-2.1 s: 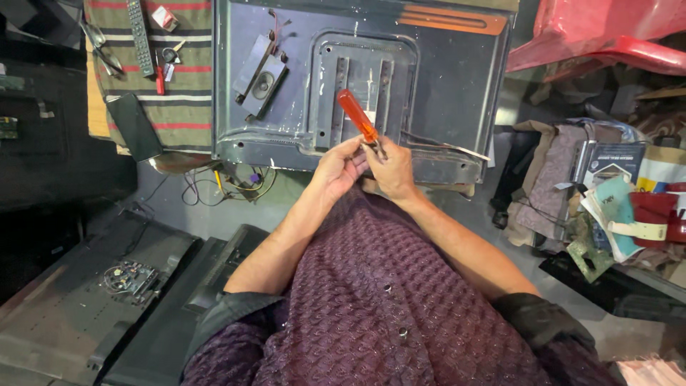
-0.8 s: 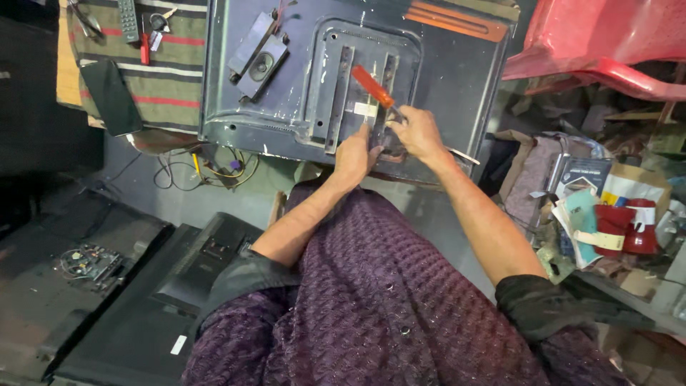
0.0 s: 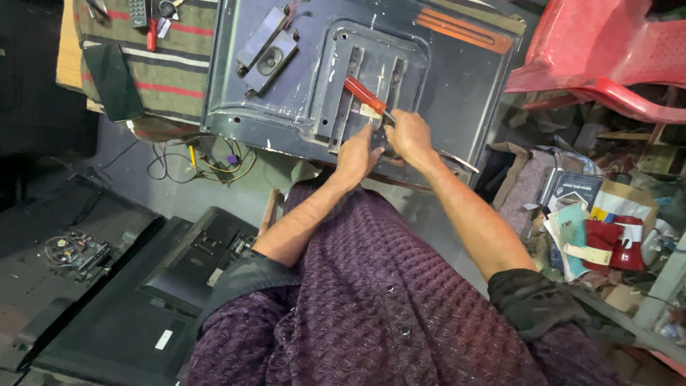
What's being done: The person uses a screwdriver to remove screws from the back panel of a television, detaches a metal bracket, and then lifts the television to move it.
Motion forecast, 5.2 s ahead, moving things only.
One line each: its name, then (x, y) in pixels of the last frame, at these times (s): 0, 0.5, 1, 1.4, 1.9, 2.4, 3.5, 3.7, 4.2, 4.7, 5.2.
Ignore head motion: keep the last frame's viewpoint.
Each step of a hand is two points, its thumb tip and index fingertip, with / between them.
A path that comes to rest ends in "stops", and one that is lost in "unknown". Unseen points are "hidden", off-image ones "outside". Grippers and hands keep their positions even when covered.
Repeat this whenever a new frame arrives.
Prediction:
orange-handled screwdriver: (374, 102) (373, 104) (372, 106) (371, 105) (477, 98) (420, 123) (419, 127) (419, 131) (417, 138) (423, 128) (411, 124)
left hand: (381, 150)/(373, 130) (382, 148)/(371, 126) (380, 145)/(370, 128) (380, 145)/(370, 127) (381, 134)/(383, 113) (375, 124)/(379, 117) stops
right hand: (386, 127)/(392, 120) (384, 126)/(392, 124) (386, 128)/(392, 125) (387, 125)/(390, 121) (433, 112)/(429, 112) (401, 121)/(396, 118) (398, 126)/(393, 120) (399, 129)/(393, 123) (397, 133)/(391, 125) (402, 125)/(395, 121) (394, 123)/(391, 120)

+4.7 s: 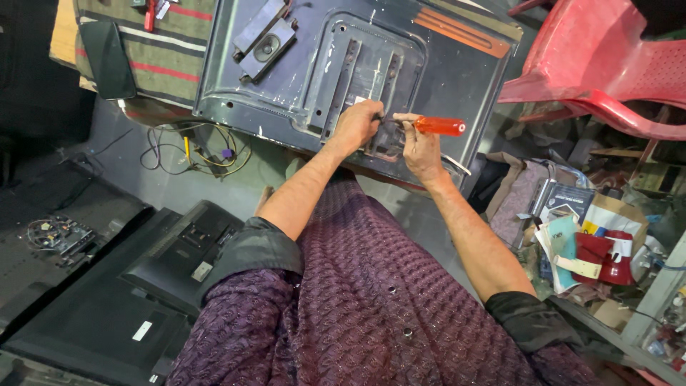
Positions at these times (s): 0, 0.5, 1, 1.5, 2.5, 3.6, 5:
orange-handled screwdriver: (428, 125) (415, 121) (438, 120) (441, 122) (397, 120) (409, 104) (408, 111)
left hand: (377, 122)/(380, 114) (377, 120)/(380, 114) (377, 120)/(379, 114) (374, 120)/(377, 114) (378, 117)/(382, 108) (401, 117)/(410, 94) (413, 118)/(410, 108)
right hand: (406, 121)/(399, 117) (397, 119)/(394, 116) (412, 116)/(406, 114) (412, 118)/(407, 116) (386, 115)/(385, 112) (393, 117)/(390, 110) (415, 119)/(419, 102)

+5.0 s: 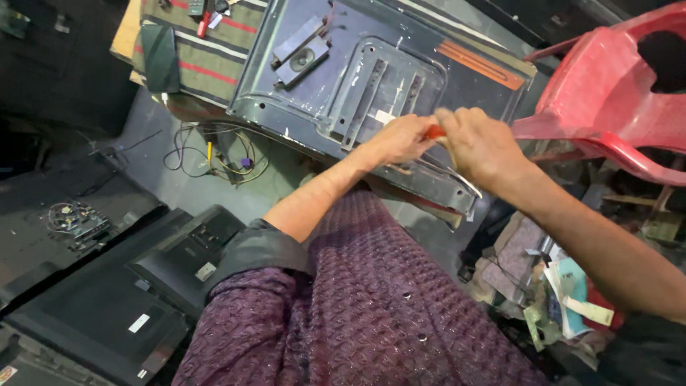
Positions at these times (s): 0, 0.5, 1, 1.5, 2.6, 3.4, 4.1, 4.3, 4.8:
orange-handled screwdriver: (434, 131) (443, 129) (455, 137) (450, 141) outside (219, 44) stops
pair of small TV speakers: (300, 53) (300, 53) (300, 53) (300, 53) (300, 53) (340, 34) (261, 16) (252, 17) (247, 39)
black power cord with white tape: (462, 181) (462, 181) (462, 181) (462, 181) (462, 181) (462, 181) (462, 181) (462, 181) (536, 187)
left hand: (436, 141)/(434, 132) (449, 137)/(439, 126) (456, 148)/(449, 135) (443, 144)/(439, 147) (246, 47)/(246, 52) (337, 72)/(316, 15) (284, 56)/(264, 5) (270, 62)/(253, 12) (309, 57)/(304, 19)
right hand: (440, 139)/(445, 123) (448, 135)/(457, 125) (460, 145)/(478, 142) (457, 151)/(480, 145) (465, 177)/(463, 178) (455, 199)/(454, 200) (468, 206)/(470, 206) (491, 202)/(502, 195) (489, 206)/(493, 203)

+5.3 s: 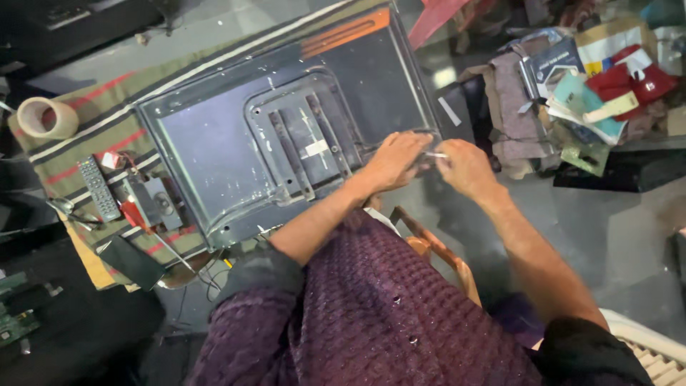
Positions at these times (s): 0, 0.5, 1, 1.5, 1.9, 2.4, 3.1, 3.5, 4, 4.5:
dark grey flat-screen television: (289, 124) (289, 124) (289, 124) (289, 124) (289, 124) (289, 124) (289, 124) (289, 124) (306, 121) (302, 127)
black power cord with white tape: (432, 154) (368, 102) (441, 117) (406, 143) (448, 135) (403, 113) (421, 122) (413, 86) (405, 100) (406, 95)
left hand: (422, 166)/(425, 144) (324, 90)/(333, 93) (409, 125)/(410, 141) (361, 98)/(374, 100) (415, 128)/(413, 142) (401, 98)/(404, 109) (416, 106)/(407, 118) (376, 78)/(368, 82) (165, 154)/(156, 169) (161, 142)/(158, 163)
right hand: (441, 155)/(444, 150) (467, 162)/(467, 157) (458, 139)/(461, 139) (461, 192)/(462, 192) (460, 156)/(464, 151) (439, 159)/(439, 159) (426, 116)/(412, 106) (416, 88)/(420, 87) (417, 88)/(423, 84) (417, 78)/(425, 76)

